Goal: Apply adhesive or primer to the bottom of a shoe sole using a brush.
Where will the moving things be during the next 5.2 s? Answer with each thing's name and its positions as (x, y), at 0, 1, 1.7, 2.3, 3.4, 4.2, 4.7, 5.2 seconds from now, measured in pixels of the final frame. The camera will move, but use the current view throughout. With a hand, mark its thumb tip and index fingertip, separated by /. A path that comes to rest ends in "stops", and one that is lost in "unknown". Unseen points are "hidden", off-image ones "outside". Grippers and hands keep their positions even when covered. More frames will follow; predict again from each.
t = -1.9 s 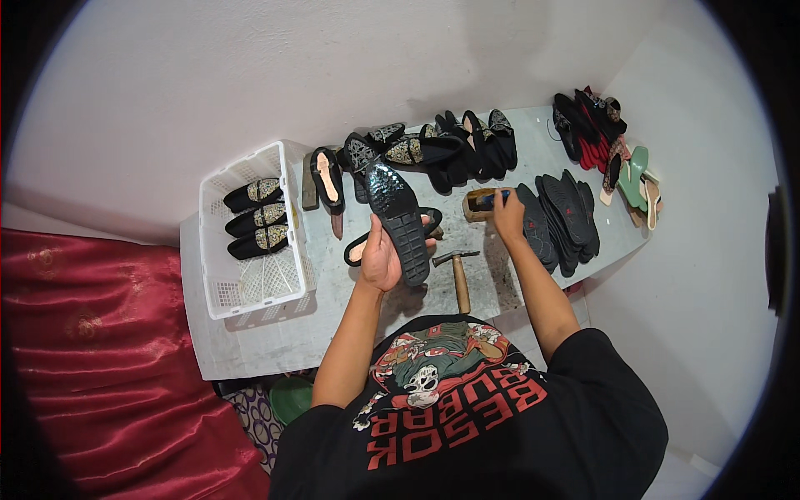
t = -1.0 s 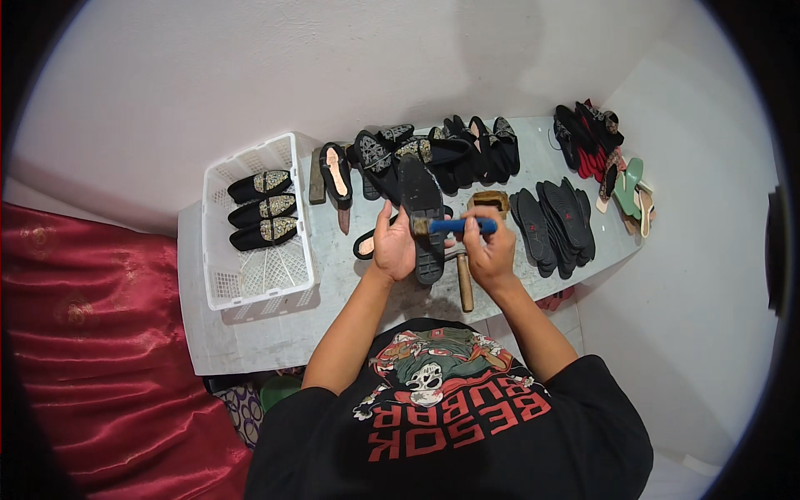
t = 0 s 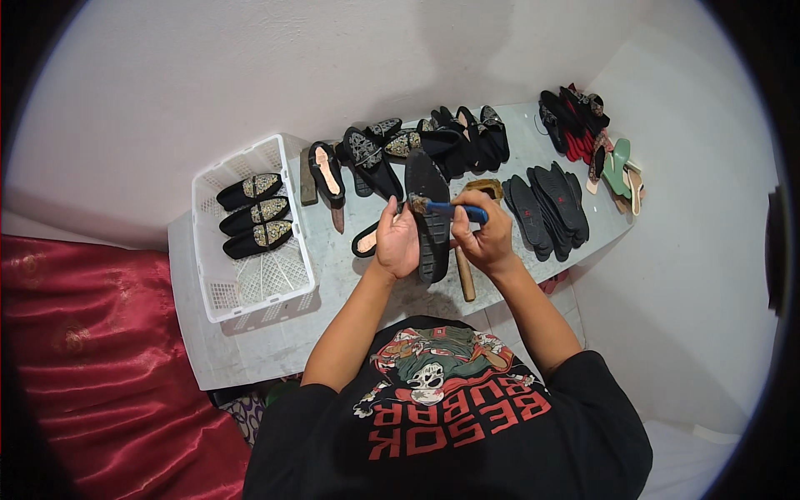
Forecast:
black rubber shoe sole: (429, 217) (426, 213) (426, 213) (412, 206) (406, 201) (414, 195) stops
blue-handled glue brush: (449, 209) (478, 198) (466, 207) (466, 232) (449, 254) (449, 232) (478, 216) (471, 221)
left hand: (392, 196)/(436, 190) (401, 193)/(434, 184) (402, 192)/(440, 186) (381, 185)/(423, 173) (370, 183)/(406, 166) (379, 176)/(417, 160) stops
right hand: (454, 214)/(459, 204) (484, 200)/(488, 194) (473, 207)/(479, 199) (473, 233)/(478, 226) (456, 246)/(458, 240) (458, 233)/(463, 225) (488, 216)/(492, 208) (477, 220)/(483, 216)

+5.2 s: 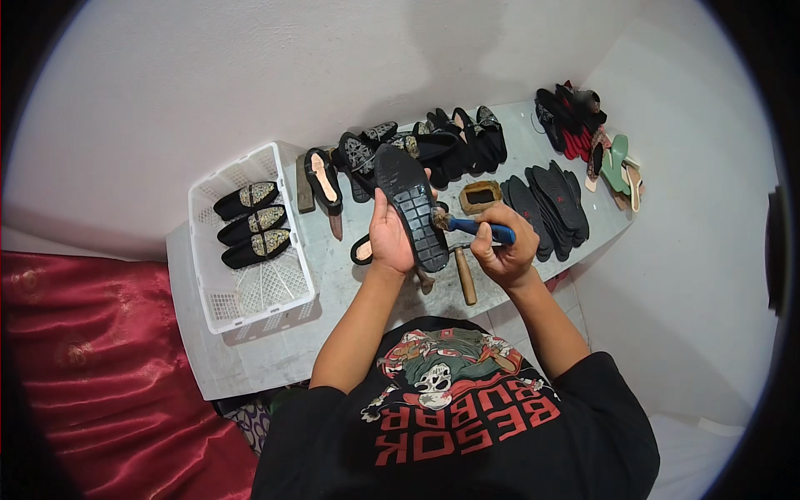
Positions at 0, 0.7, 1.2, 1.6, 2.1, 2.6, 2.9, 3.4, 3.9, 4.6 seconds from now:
black rubber shoe sole: (412, 206) (409, 207) (425, 207) (436, 211) (411, 199) (406, 199) (403, 199) (407, 199) stops
blue-handled glue brush: (471, 227) (473, 257) (483, 238) (497, 208) (470, 276) (469, 263) (465, 266) (471, 255) (482, 240) (477, 247)
left hand: (377, 187)/(411, 168) (376, 189)/(413, 170) (393, 191)/(438, 177) (401, 192)/(446, 181) (375, 180)/(413, 162) (368, 182)/(405, 161) (365, 183)/(399, 158) (369, 182)/(404, 158) (368, 182)/(406, 159) (373, 181)/(413, 162)
right hand: (478, 227)/(484, 222) (477, 250)/(482, 243) (490, 234)/(495, 229) (505, 208)/(510, 203) (477, 273)/(482, 268) (475, 257)/(480, 251) (472, 258)/(478, 254) (474, 250)/(481, 245) (490, 230)/(492, 229) (483, 226)/(485, 231)

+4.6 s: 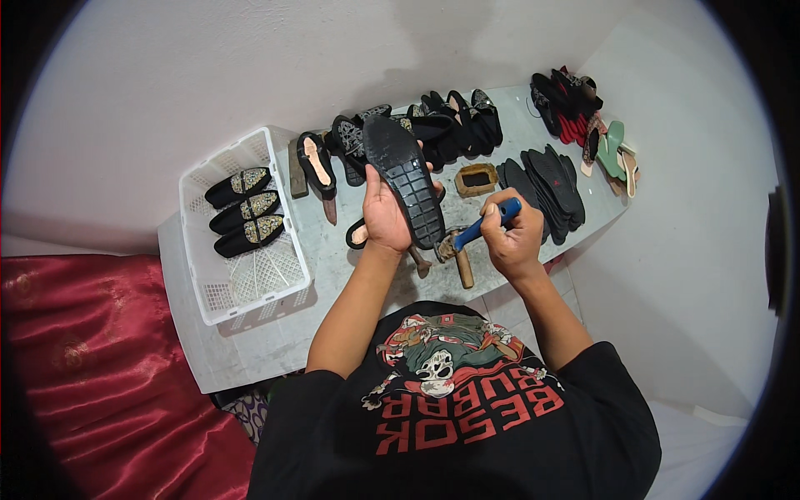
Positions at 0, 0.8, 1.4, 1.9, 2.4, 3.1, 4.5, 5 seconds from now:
black rubber shoe sole: (405, 181) (435, 193) (450, 208) (451, 209) (452, 210) (446, 207) (439, 199) (429, 197)
blue-handled glue brush: (476, 229) (475, 202) (475, 173) (483, 162) (493, 146) (514, 169) (511, 200) (502, 196)
left hand: (368, 164)/(408, 144) (390, 174)/(447, 164) (421, 188)/(463, 184) (425, 190)/(467, 188) (426, 192)/(467, 190) (419, 189)/(463, 189) (409, 181)/(452, 175) (398, 179)/(439, 173)
right hand: (482, 208)/(484, 212) (486, 176)/(484, 184) (492, 151)/(488, 159) (504, 141)/(498, 148) (516, 132)/(512, 134) (533, 156)/(530, 156) (527, 185)/(526, 186) (515, 184)/(514, 183)

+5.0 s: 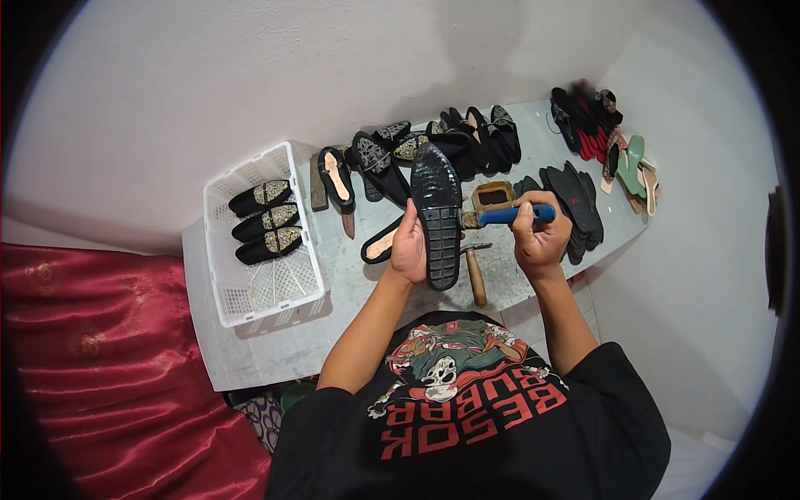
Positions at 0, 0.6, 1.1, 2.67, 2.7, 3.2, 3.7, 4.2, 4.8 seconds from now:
black rubber shoe sole: (439, 215) (443, 217) (418, 235) (432, 223) (431, 221) (420, 222) (410, 228) stops
blue-handled glue brush: (506, 216) (508, 207) (526, 189) (504, 202) stops
left hand: (409, 197)/(449, 192) (412, 202)/(449, 191) (389, 221)/(425, 208) (430, 241)/(421, 207) (429, 241)/(418, 203) (419, 243)/(406, 199) (393, 262)/(372, 215) (388, 263)/(368, 220) (384, 265)/(362, 225)
right hand: (521, 204)/(520, 203) (522, 191)/(518, 195) (536, 186)/(534, 186) (455, 226)/(447, 201) (453, 227)/(445, 200) (446, 234)/(437, 200) (446, 233)/(436, 200) (445, 233)/(436, 201) (451, 228)/(445, 200)

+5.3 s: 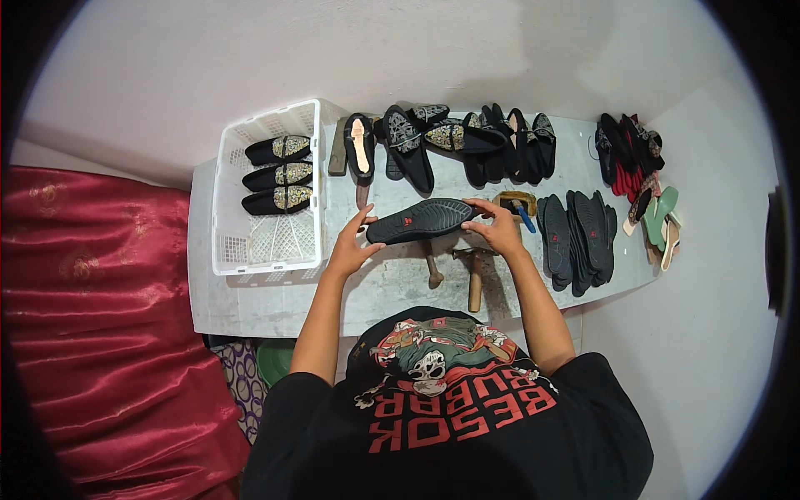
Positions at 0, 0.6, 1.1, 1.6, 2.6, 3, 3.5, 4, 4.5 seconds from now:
black rubber shoe sole: (419, 221) (427, 217) (434, 215) (431, 216) (421, 220) (429, 220) (431, 222) (430, 220) (421, 223)
left hand: (385, 248)/(372, 205) (417, 230)/(414, 195) (434, 225)/(435, 193) (431, 226)/(431, 194) (424, 234)/(425, 217) (425, 236)/(424, 213) (427, 241)/(425, 205) (426, 217)/(438, 197) (432, 232)/(449, 215)
right hand: (464, 227)/(467, 201) (465, 228)/(468, 202) (464, 225)/(465, 202) (453, 214)/(462, 201) (467, 208)/(470, 204) (476, 206)/(474, 203) (477, 208)/(475, 208) (476, 279)/(494, 271) (469, 283)/(480, 279)

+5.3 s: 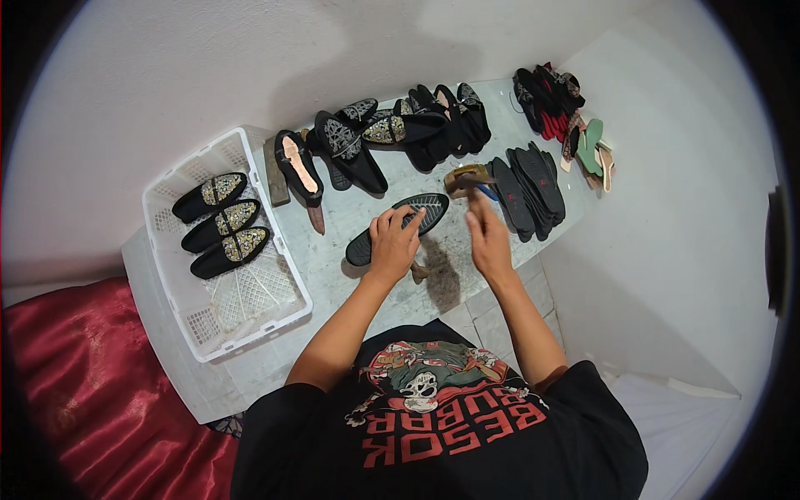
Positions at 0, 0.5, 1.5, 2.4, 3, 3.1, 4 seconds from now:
black rubber shoe sole: (399, 227) (397, 227) (395, 227) (392, 228) (388, 230) (387, 231) (382, 235)
wooden-handled hammer: (475, 203) (468, 199) (452, 191) (432, 195) (413, 193) (412, 192) (392, 205)
right hand: (473, 213)/(483, 193) (468, 209)/(472, 195) (457, 193)/(460, 181) (437, 201)/(438, 187) (422, 200)/(423, 192) (420, 199)/(420, 191) (403, 210)/(405, 200)

